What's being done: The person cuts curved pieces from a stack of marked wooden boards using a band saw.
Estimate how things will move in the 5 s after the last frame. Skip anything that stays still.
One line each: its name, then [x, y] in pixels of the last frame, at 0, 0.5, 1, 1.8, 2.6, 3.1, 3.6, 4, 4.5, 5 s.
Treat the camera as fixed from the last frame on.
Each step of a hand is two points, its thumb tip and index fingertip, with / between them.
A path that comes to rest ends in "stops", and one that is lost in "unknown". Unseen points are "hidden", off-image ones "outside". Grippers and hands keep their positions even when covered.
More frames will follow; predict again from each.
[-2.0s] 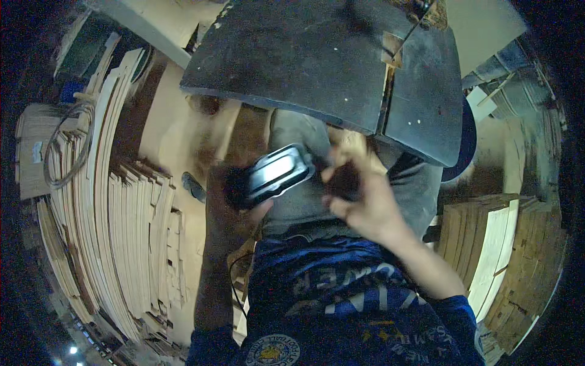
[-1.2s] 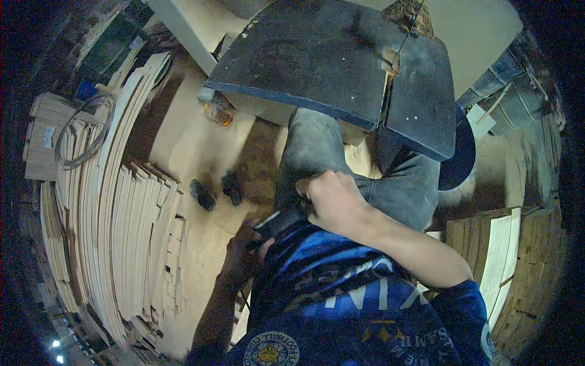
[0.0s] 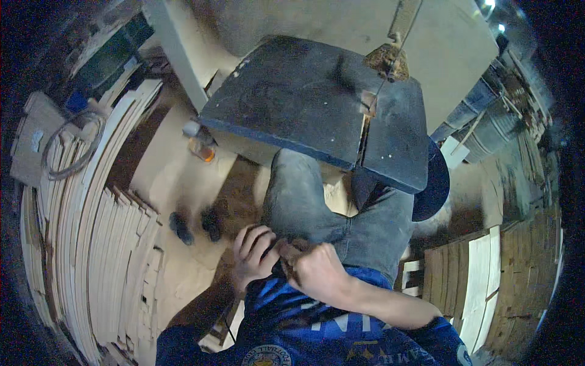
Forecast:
small black device: [280, 262] [284, 262] [280, 250] [291, 247] hidden hidden hidden hidden hidden hidden
left hand: [279, 249]/[279, 241] [282, 251]/[292, 243] [277, 241]/[285, 229] [285, 244]/[293, 233] [290, 237]/[295, 221] [285, 244]/[289, 238] [280, 242]/[283, 236] [285, 245]/[296, 238] [288, 234]/[297, 216] [258, 299]/[255, 290]
right hand: [291, 269]/[286, 252] [312, 227]/[318, 215] [304, 225]/[302, 219] [305, 253]/[316, 245] [296, 252]/[302, 251] [313, 219]/[303, 214] [304, 226]/[308, 216] [299, 251]/[318, 238] [300, 251]/[315, 247] [344, 201]/[343, 198]

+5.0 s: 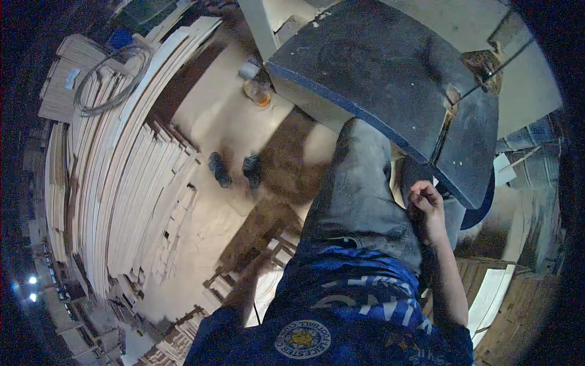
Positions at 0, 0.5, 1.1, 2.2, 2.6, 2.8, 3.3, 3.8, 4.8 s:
wooden board marked with curves: [268, 291] [268, 291] [256, 303] [220, 284] hidden hidden [440, 162] [413, 191] [440, 156]
left hand: [279, 263]/[278, 252] [284, 271]/[275, 256] [234, 274]/[216, 268] [248, 289]/[212, 274] [220, 275]/[202, 215] [217, 158]/[133, 58] [253, 110]/[276, 101] [305, 122]/[306, 132] [298, 123]/[290, 120]
right hand: [413, 195]/[412, 191] [397, 184]/[395, 168] [384, 166]/[379, 155] [235, 229]/[179, 212] outside/[529, 277] [498, 321]/[547, 232] [521, 252]/[517, 226] [471, 227]/[459, 219] [456, 254]/[449, 250]

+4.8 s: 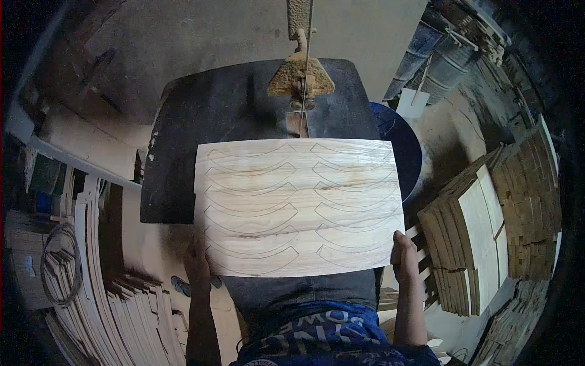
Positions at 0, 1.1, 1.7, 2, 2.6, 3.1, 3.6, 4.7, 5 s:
left hand: [200, 241]/[196, 238] [191, 240]/[186, 237] [186, 239]/[183, 234] [184, 241]/[183, 235] [187, 238]/[182, 235] [183, 232]/[179, 230] [183, 229]/[179, 227] [183, 219]/[178, 218] [182, 217]/[177, 217]
right hand: [398, 234]/[390, 233] [400, 227]/[395, 221] [397, 221]/[394, 216] [396, 219]/[394, 214] [396, 216]/[395, 214] [394, 218]/[394, 217] [394, 216]/[392, 215] [390, 208]/[390, 212] [391, 206]/[391, 210]

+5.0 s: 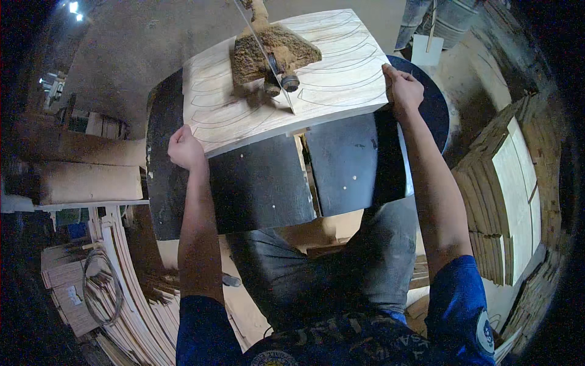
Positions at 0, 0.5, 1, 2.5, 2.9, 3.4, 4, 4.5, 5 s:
wooden board marked with curves: [288, 82] [277, 87] [409, 187] [210, 182] [211, 207] [235, 215] [246, 212] [250, 215] [249, 216]
marked wooden board half: hidden hidden [203, 186] [275, 150] [244, 249] hidden hidden hidden hidden
left hand: [186, 126]/[183, 130] [186, 135]/[184, 139] [162, 221]/[157, 219] [159, 221]/[160, 210] [141, 221]/[150, 206] [156, 218]/[169, 201] [223, 290]/[212, 275] [226, 292]/[203, 280] [216, 291]/[199, 279]
right hand: [384, 67]/[390, 77] [389, 84]/[393, 86] [440, 235]/[446, 206] [233, 229]/[250, 193] [285, 225]/[283, 190] [321, 230]/[326, 212] [333, 231]/[334, 216] [336, 245]/[340, 235] [338, 246]/[340, 235]

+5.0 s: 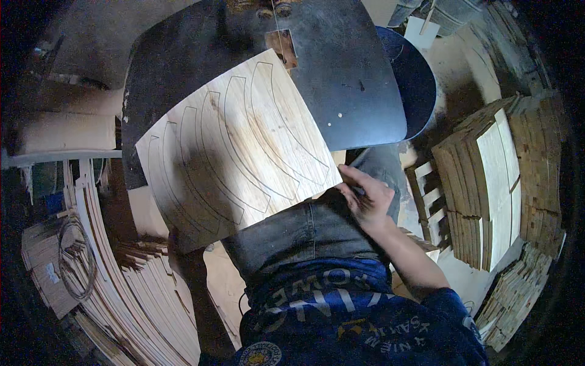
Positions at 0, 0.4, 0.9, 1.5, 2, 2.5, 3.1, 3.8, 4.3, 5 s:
wooden board marked with curves: [238, 151] [221, 137] [219, 136] [209, 133] [218, 136] stops
marked wooden board half: hidden hidden hidden [243, 184] hidden hidden hidden [278, 107] [273, 91] hidden
left hand: [197, 242]/[178, 230] [172, 224]/[152, 212] [171, 218]/[162, 200] [152, 216]/[133, 193] [191, 219]/[157, 201] [184, 222]/[159, 212] [158, 200]/[159, 189] [148, 189]/[153, 181] [150, 168]/[156, 165] [193, 225]/[149, 202]
right hand: [337, 183]/[341, 169] [314, 180]/[317, 160] [310, 171]/[314, 160] [319, 142]/[318, 129] [319, 164]/[320, 151] [316, 163]/[314, 143] [302, 177]/[305, 144] [289, 159]/[295, 122] [271, 145]/[284, 107] [309, 170]/[313, 149]

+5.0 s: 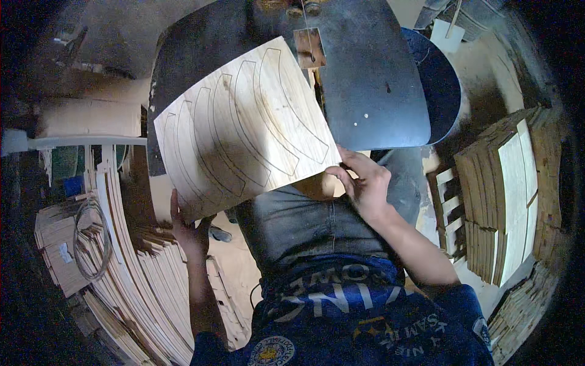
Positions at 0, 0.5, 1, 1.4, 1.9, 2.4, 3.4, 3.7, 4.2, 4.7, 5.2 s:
wooden board marked with curves: [245, 130] [246, 129] [245, 129] [244, 130] [244, 129] [246, 127] [234, 95] [235, 95] stops
marked wooden board half: hidden hidden hidden hidden hidden [301, 162] [302, 95] [303, 90] [305, 85] [307, 82] [307, 80]
left hand: [214, 214]/[172, 189] [217, 211]/[174, 192] [196, 206]/[178, 191] [184, 173]/[197, 170] [183, 179]/[196, 168] [192, 193]/[208, 179] [216, 164]/[222, 150] [229, 166]/[239, 157] [247, 172]/[248, 163] [234, 165]/[243, 158] [227, 171]/[249, 168]
right hand: [332, 168]/[337, 149] [334, 165]/[340, 147] [333, 163]/[341, 139] [317, 172]/[330, 124] [318, 167]/[331, 120] [319, 172]/[331, 161] [263, 95]/[281, 105] [266, 93]/[283, 105] [270, 92]/[283, 104] [274, 90]/[283, 104] [269, 91]/[287, 98]

